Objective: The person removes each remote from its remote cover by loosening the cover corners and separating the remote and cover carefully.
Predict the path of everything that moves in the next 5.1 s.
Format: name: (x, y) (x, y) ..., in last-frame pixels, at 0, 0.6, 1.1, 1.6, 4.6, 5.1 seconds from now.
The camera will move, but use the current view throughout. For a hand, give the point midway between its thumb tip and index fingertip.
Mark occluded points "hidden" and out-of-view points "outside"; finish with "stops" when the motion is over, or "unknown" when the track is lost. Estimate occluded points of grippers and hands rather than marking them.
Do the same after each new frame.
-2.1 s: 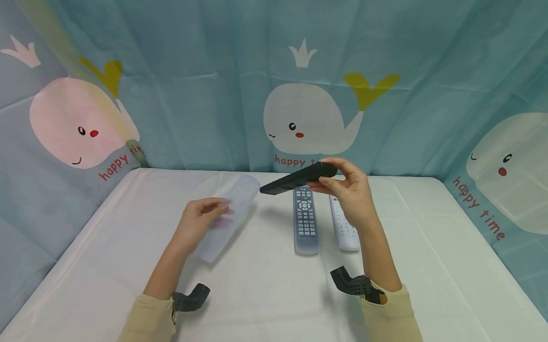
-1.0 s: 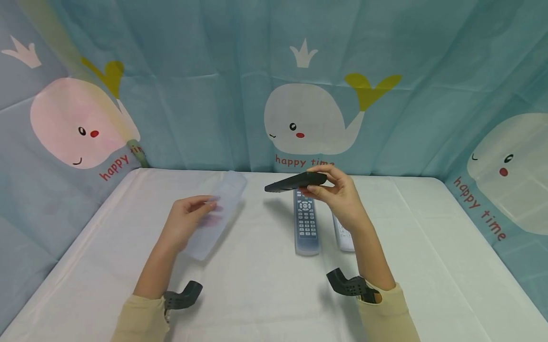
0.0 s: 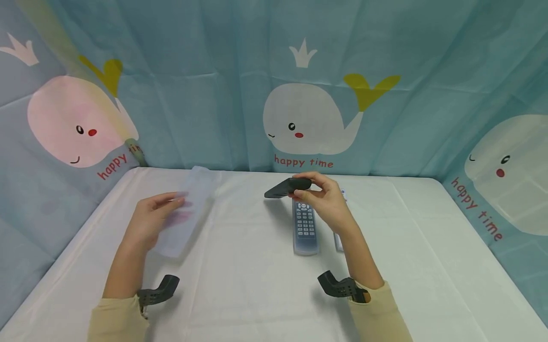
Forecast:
empty translucent remote cover: (186, 212) (176, 217) (175, 219) (169, 219) hidden (135, 232)
black remote control: (288, 187) (284, 190) (281, 195) (277, 199) (265, 221) (265, 221)
left hand: (179, 199) (167, 202) (165, 206) (159, 206) unknown
right hand: (289, 186) (281, 189) (280, 187) (274, 196) (259, 239) (262, 236)

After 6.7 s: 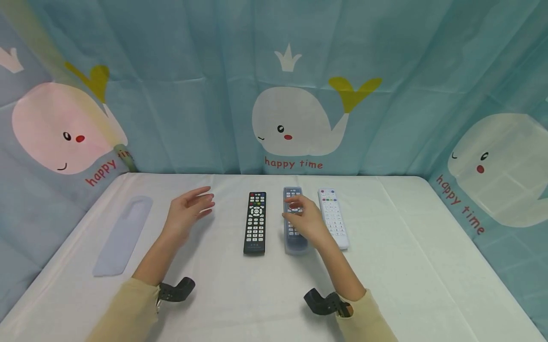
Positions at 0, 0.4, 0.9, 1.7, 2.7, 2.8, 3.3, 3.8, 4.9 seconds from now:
dark remote in translucent cover: (293, 220) (293, 220) (293, 220) (293, 220) (296, 220) (296, 219) (296, 213) (298, 210) (299, 202)
left hand: (203, 193) (231, 191) (261, 192) (278, 202) (284, 213) (284, 212) (284, 207) (286, 204) (284, 195)
right hand: (279, 209) (290, 204) (299, 199) (300, 202) (297, 214) (297, 214) (301, 205) (302, 201) (303, 193)

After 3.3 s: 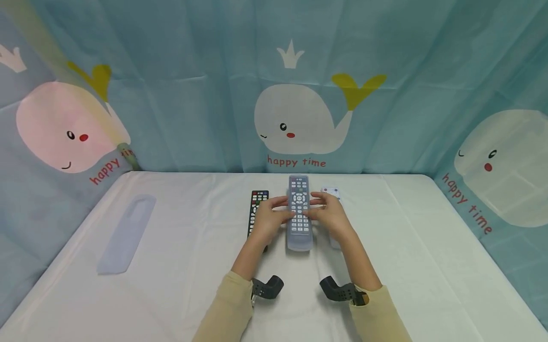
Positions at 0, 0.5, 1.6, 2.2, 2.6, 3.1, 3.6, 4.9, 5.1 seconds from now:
dark remote in translucent cover: (299, 213) (301, 209) (302, 202) (301, 197) (302, 195) (303, 191) (306, 196) (300, 200) (300, 202)
left hand: (286, 206) (288, 203) (286, 194) (284, 190) (285, 187) (286, 187) (290, 189) stops
right hand: (304, 204) (305, 200) (306, 192) (311, 185) (311, 183) (310, 184) (307, 188) (301, 194) (301, 193)

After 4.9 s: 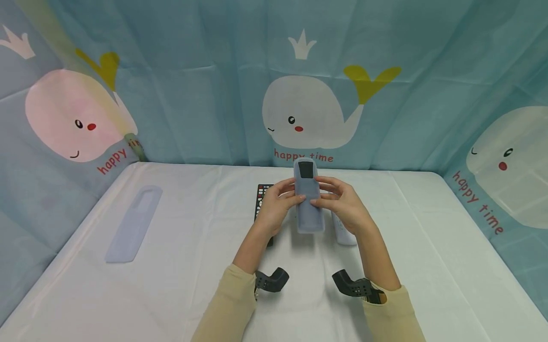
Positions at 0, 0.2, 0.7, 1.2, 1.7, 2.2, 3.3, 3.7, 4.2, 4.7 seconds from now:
left hand: (296, 187) (294, 187) (295, 189) (294, 189) (295, 188) (295, 185) (297, 176) stops
right hand: (309, 189) (309, 188) (312, 185) (312, 185) (311, 185) (313, 183) (318, 170) (318, 170) (321, 173) (323, 175)

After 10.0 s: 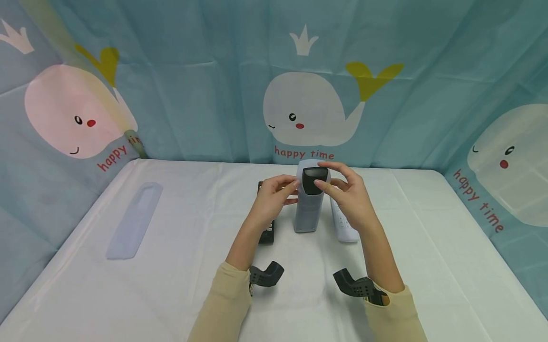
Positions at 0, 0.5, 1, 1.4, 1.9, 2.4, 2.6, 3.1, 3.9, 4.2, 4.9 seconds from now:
dark remote in translucent cover: (310, 197) (310, 196) (311, 193) (312, 191) (314, 189) (310, 191) (307, 193) (301, 197) (300, 201) (300, 202) (305, 197)
left hand: (296, 182) (297, 181) (298, 182) (299, 187) (298, 193) (293, 188) (291, 190) (284, 194) (283, 197) (282, 196) (275, 199)
right hand: (314, 175) (315, 173) (322, 169) (329, 164) (337, 163) (335, 166) (333, 168) (326, 175) (320, 175) (320, 176) (330, 175)

